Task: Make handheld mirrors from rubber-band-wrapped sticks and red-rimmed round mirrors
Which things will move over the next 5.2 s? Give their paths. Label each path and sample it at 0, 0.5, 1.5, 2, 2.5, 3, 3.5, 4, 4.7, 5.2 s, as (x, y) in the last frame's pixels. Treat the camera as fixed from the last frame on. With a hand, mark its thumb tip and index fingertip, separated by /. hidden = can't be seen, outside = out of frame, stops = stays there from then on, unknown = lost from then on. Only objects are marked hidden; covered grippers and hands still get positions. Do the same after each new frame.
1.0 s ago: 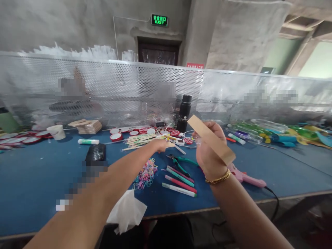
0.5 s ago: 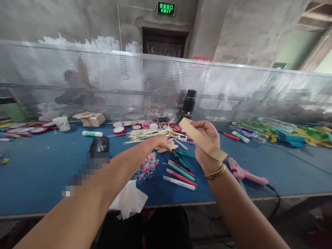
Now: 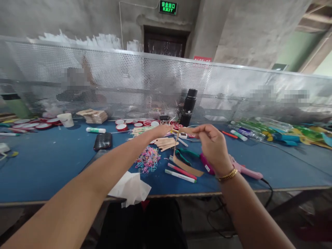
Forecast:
brown cardboard strip: (181, 162) (164, 174) hidden hidden hidden hidden hidden hidden hidden hidden
right hand: (200, 134)/(192, 134) (180, 153)/(184, 154) (148, 161)/(137, 158) (152, 157)/(150, 138) (177, 150)/(183, 133) (174, 196)/(176, 174) (204, 206)/(194, 188) (207, 185)/(201, 181) (153, 132)/(155, 131) (154, 126)/(153, 127)

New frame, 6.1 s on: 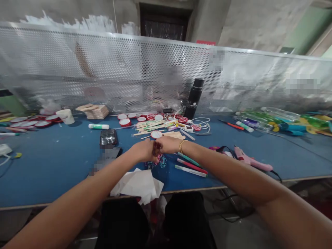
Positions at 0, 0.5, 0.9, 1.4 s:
pile of colorful rubber bands: (158, 159) (161, 156) (156, 152) (155, 153)
left hand: (158, 163)/(156, 147) (163, 171)/(162, 142) (154, 172)/(155, 141) (147, 157)/(148, 143)
right hand: (160, 152)/(159, 149) (170, 153)/(170, 153) (169, 167)/(168, 170) (175, 164)/(173, 164)

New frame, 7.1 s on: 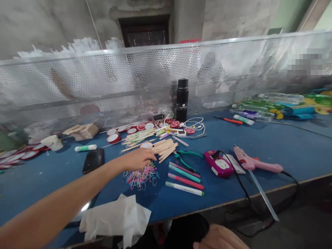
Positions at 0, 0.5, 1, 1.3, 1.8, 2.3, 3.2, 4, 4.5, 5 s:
wooden craft stick: hidden (168, 149) (145, 146) (131, 179) (135, 174) (128, 171) (175, 147) (174, 146) (158, 152) (152, 152)
teal-handled pliers: (186, 157) (186, 157) (186, 157) (186, 157) (186, 157) (180, 149) (181, 148) (181, 146) (182, 148) (186, 148)
left hand: (149, 160)/(154, 163) (166, 157)/(161, 158) (147, 155)/(146, 160) (135, 191)/(138, 188) (139, 185)/(141, 185) (134, 180)/(136, 183) (171, 153)/(172, 149) (170, 150)/(170, 151) (160, 154)/(159, 154) (142, 155)/(141, 155)

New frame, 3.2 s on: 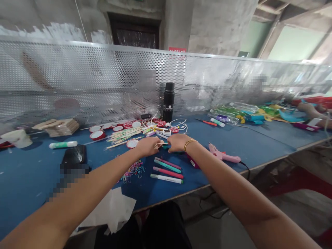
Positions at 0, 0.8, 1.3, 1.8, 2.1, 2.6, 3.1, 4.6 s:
wooden craft stick: (161, 145) (160, 144) (145, 149) (139, 148) (134, 148) (125, 148) (116, 172) (118, 159)
left hand: (157, 150)/(158, 147) (156, 148)/(156, 149) (146, 150)/(146, 151) (128, 153)/(128, 153) (125, 155)/(125, 156) (127, 152)/(128, 159) (120, 175)/(124, 182) (123, 164)/(126, 168)
right hand: (170, 150)/(168, 145) (174, 149)/(171, 148) (172, 151)/(172, 149) (168, 159)/(167, 157) (174, 164)/(172, 162) (171, 163)/(173, 167) (172, 163)/(173, 165) (172, 168)/(171, 164)

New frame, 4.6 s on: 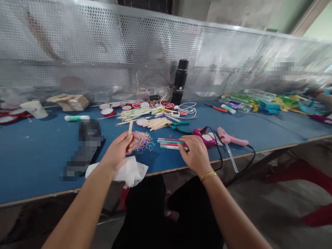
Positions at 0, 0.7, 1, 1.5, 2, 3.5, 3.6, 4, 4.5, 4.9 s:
wooden craft stick: (130, 129) (133, 133) (133, 132) (135, 131) (136, 134) (134, 132) (134, 132) (134, 133) (132, 136) (127, 133)
teal marker: (172, 142) (171, 152) stops
red marker: (172, 145) (173, 161) stops
white marker with green end: (171, 147) (172, 165) stops
right hand: (180, 143)/(178, 140) (178, 145)/(178, 143) (179, 145)/(179, 144) (181, 144)/(180, 145) (181, 144)/(180, 146) (181, 145)/(180, 147) (181, 145)/(180, 147) (180, 144)/(180, 146) stops

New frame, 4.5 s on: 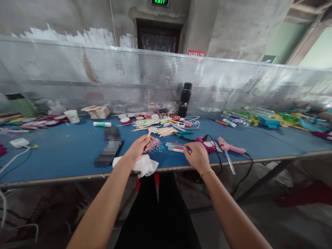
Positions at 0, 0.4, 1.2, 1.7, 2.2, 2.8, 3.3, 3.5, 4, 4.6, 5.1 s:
wooden craft stick: (149, 136) (146, 133) (147, 131) (148, 133) (148, 132) (148, 133) (145, 134) (147, 135) (155, 140) (155, 139) (149, 133)
purple marker: (176, 144) (176, 144) (176, 144) (176, 144) (175, 142) (173, 143) (164, 142) (163, 142) (171, 145) stops
left hand: (153, 136)/(155, 140) (150, 134)/(152, 139) (151, 134)/(154, 138) (152, 135)/(155, 139) (151, 134)/(154, 139) (152, 135)/(154, 140) (154, 139)/(153, 136) (155, 139)/(155, 139) (159, 143)/(158, 149) (159, 142)/(155, 151) (153, 137)/(151, 145)
right hand: (185, 147)/(185, 147) (185, 147)/(185, 146) (186, 146)/(184, 146) (184, 147)/(184, 145) (182, 142)/(182, 144) (179, 143)/(178, 143) (168, 143)/(165, 142) (165, 144)/(161, 143) (163, 138)/(161, 143) (163, 139)/(164, 147) (164, 137)/(164, 132)

